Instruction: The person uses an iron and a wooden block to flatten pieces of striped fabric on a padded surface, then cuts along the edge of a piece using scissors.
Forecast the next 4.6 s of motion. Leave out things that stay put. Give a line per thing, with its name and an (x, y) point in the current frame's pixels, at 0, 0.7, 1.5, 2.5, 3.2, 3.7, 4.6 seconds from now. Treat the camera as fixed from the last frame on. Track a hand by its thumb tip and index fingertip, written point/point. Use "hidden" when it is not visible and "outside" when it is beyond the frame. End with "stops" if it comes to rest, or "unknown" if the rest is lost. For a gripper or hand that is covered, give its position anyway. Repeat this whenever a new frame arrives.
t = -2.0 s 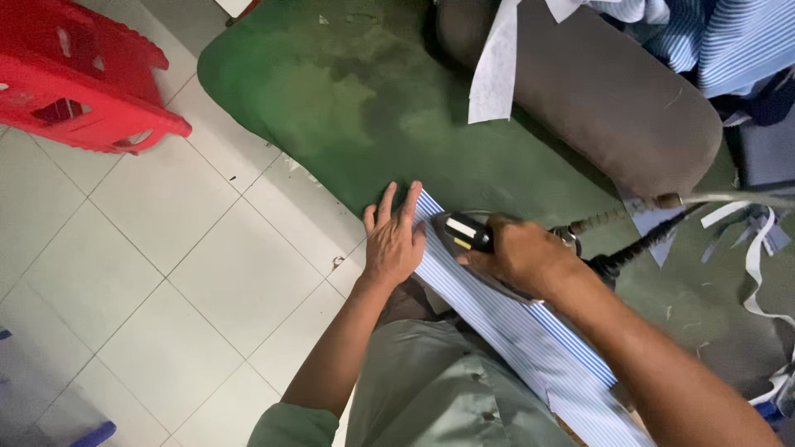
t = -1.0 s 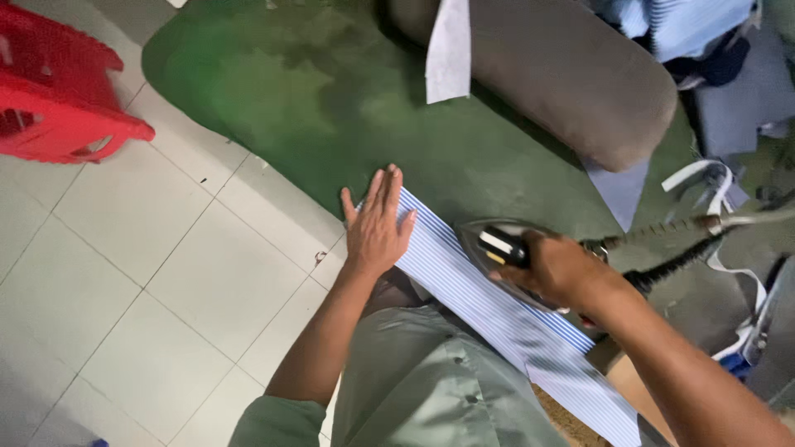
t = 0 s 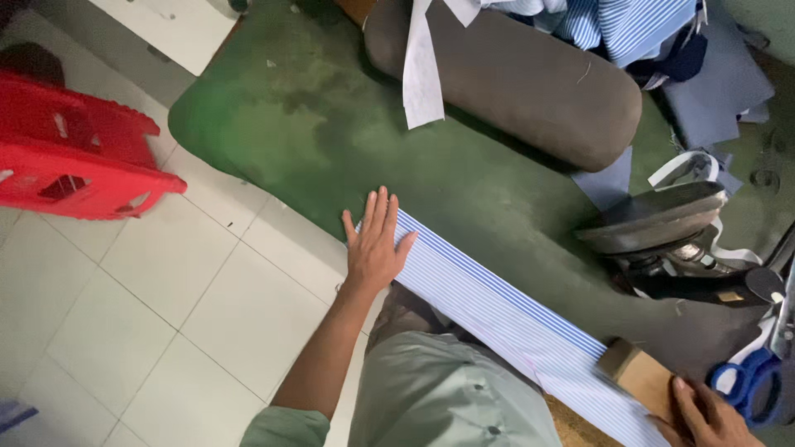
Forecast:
wooden block: (652, 385) (409, 220) (399, 224) stops
left hand: (415, 233)/(393, 197) (366, 212)/(345, 176) (527, 355)/(503, 347) (580, 388)/(570, 385) (558, 364)/(546, 356) (577, 382)/(593, 362) (566, 374)/(579, 346)
right hand: (646, 416)/(670, 372) (396, 239)/(383, 208) (585, 411)/(611, 359) (594, 414)/(621, 364) stops

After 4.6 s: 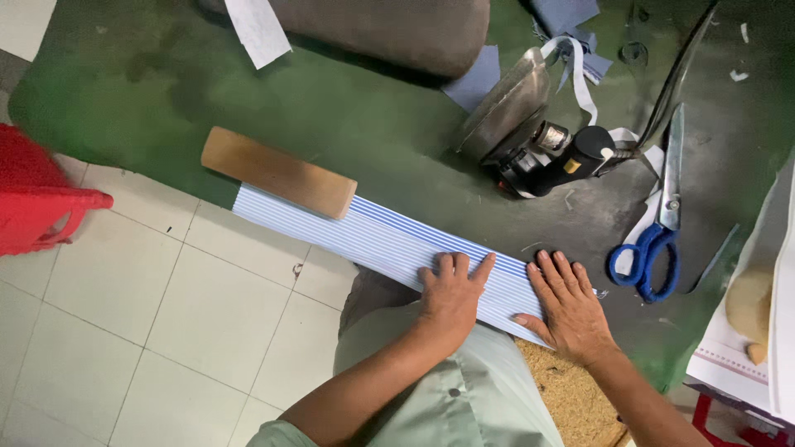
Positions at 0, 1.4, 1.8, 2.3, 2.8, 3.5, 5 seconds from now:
steam iron with black handle: (532, 130) (459, 216) (486, 227) (580, 127) (586, 144) stops
wooden block: (278, 173) (278, 173) (279, 171) (439, 224) (385, 103) stops
blue and white striped fabric piece: (410, 251) (410, 251) (410, 251) (410, 251) (411, 255) (293, 289) (291, 190)
left hand: (481, 288)/(489, 258) (502, 310)/(510, 276) (303, 204)/(321, 154) (455, 260)/(480, 225) (360, 211)/(358, 189) (301, 279)/(333, 257) (331, 217)/(336, 171)
right hand: (516, 318)/(528, 266) (411, 228)/(446, 209) (452, 236)/(485, 217) (588, 149)/(605, 151) (534, 252)/(532, 252) (313, 294)/(302, 296) (334, 228)/(363, 185)

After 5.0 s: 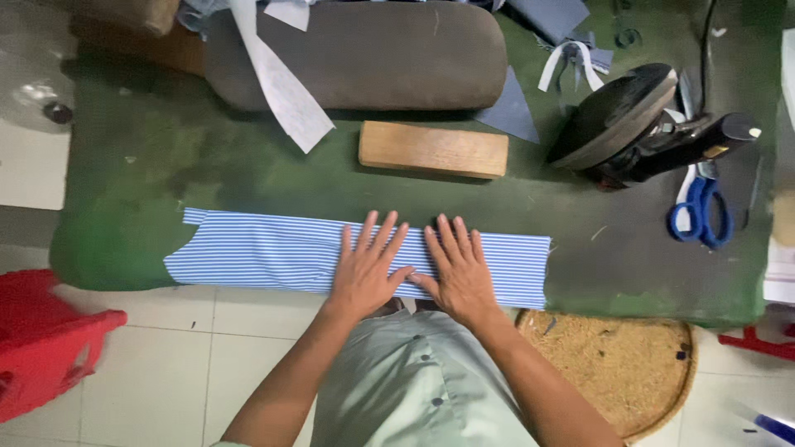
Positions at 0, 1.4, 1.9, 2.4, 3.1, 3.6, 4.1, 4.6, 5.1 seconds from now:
steam iron with black handle: (640, 133) (510, 245) (380, 236) (473, 242) (582, 245) (605, 109) stops
wooden block: (434, 150) (434, 150) (434, 150) (434, 150) (393, 241) (538, 243) (464, 143) stops
blue and white striped fabric piece: (363, 256) (350, 261) (350, 261) (350, 261) (350, 261) (350, 261) (363, 260) (450, 267) (442, 269)
left hand: (413, 269)/(405, 225) (431, 254)/(394, 227) (338, 262)/(315, 243) (422, 183)/(423, 138) (424, 268)/(424, 218) (552, 267)/(569, 220) (314, 222)/(286, 208) (413, 239)/(367, 212) (467, 274)/(457, 255)
right hand: (416, 278)/(433, 229) (481, 253)/(511, 241) (339, 253)/(373, 233) (448, 267)/(475, 240) (573, 267)/(563, 232) (615, 148)/(625, 137) (518, 254)/(519, 235) (617, 268)/(639, 272) (624, 154)/(629, 138)

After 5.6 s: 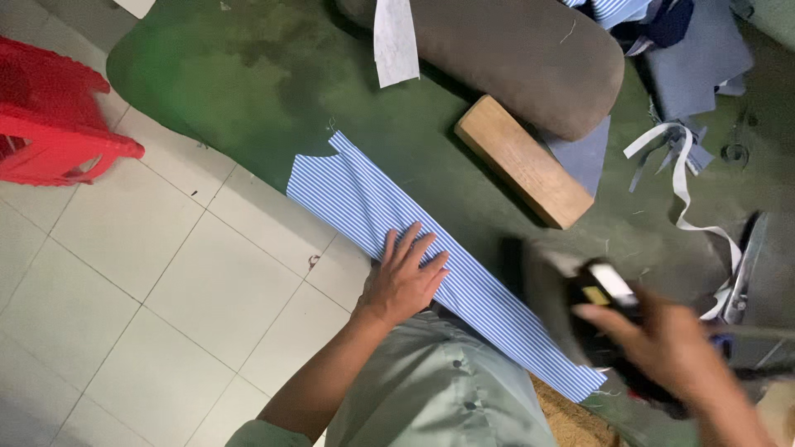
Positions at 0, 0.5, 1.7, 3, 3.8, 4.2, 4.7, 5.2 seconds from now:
steam iron with black handle: (596, 317) (491, 253) (402, 175) (506, 294) (697, 247) stops
wooden block: (524, 161) (524, 161) (524, 161) (524, 161) (524, 161) (508, 232) (408, 207) (452, 242)
left hand: (447, 270)/(443, 256) (423, 224)/(418, 216) (361, 194)/(340, 162) (405, 202)/(362, 148) (404, 204)/(363, 151) (405, 202)/(365, 151) (349, 160)/(333, 130) (386, 195)/(375, 152)
right hand: (590, 312)/(604, 288) (469, 251)/(491, 242) (372, 166)/(403, 159) (482, 313)/(497, 285) (614, 295)/(621, 276) (507, 270)/(510, 234) (411, 246)/(408, 213) (460, 286)/(460, 250)

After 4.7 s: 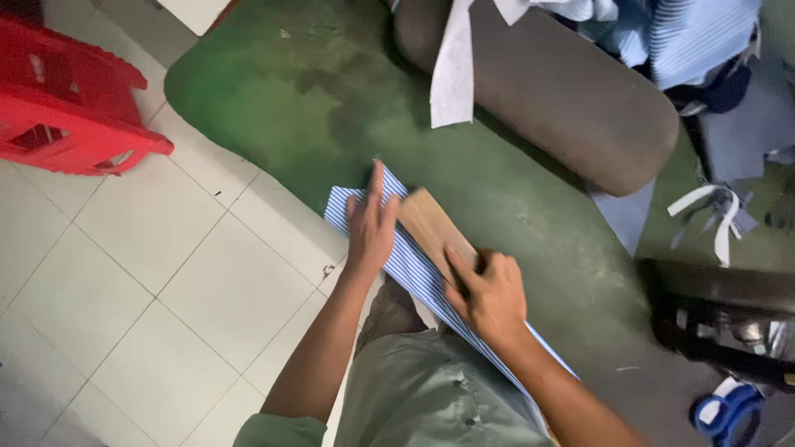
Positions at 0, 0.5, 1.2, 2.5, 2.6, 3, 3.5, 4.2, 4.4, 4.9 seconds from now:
wooden block: (447, 246) (488, 285) (621, 286) (621, 286) (621, 286) (621, 286) (616, 280) (608, 110) (534, 199) (549, 190)
blue and white striped fabric piece: (447, 298) (447, 298) (469, 310) (467, 193) (423, 205) (399, 222) (393, 226) (412, 234) (416, 235) (402, 237)
left hand: (397, 199)/(381, 166) (428, 234)/(421, 191) (416, 223)/(420, 233) (258, 50)/(281, 45) (228, 98)/(248, 97) (256, 178)/(275, 182) (377, 218)/(378, 181) (445, 293)/(454, 252) (433, 266)/(436, 226) (403, 237)/(396, 192)
right hand: (446, 285)/(447, 252) (493, 330)/(496, 294) (545, 373)/(556, 357) (653, 323)/(661, 299) (600, 367)/(600, 343) (475, 359)/(479, 346) (569, 286)/(620, 257) (564, 129)/(578, 79) (512, 196)/(518, 172) (433, 319)/(426, 297)

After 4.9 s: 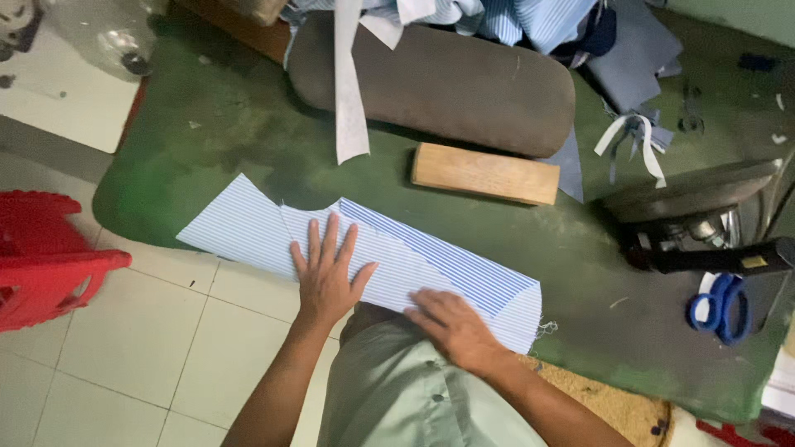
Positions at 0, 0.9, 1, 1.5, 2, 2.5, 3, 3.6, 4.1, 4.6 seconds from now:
steam iron with black handle: (696, 217) (643, 283) (591, 314) (425, 278) (403, 232) (362, 244) (530, 255) (573, 315) (504, 300) (586, 326)
blue and white striped fabric piece: (373, 263) (419, 271) (408, 265) stops
left hand: (373, 264)/(350, 226) (485, 279)/(463, 237) (423, 257)/(397, 226) (342, 243)/(314, 217) (340, 241)/(313, 212) (303, 237)/(278, 211) (448, 251)/(430, 211) (448, 262)/(428, 224) (401, 242)/(378, 210) (403, 242)/(377, 211)
right hand: (430, 327)/(416, 309) (631, 280)/(642, 270) (578, 311)/(586, 274) (391, 291)/(420, 272) (361, 218)/(398, 206) (321, 235)/(362, 222) (502, 244)/(535, 237) (545, 318)/(573, 297) (464, 318)/(486, 297) (556, 346)/(576, 313)

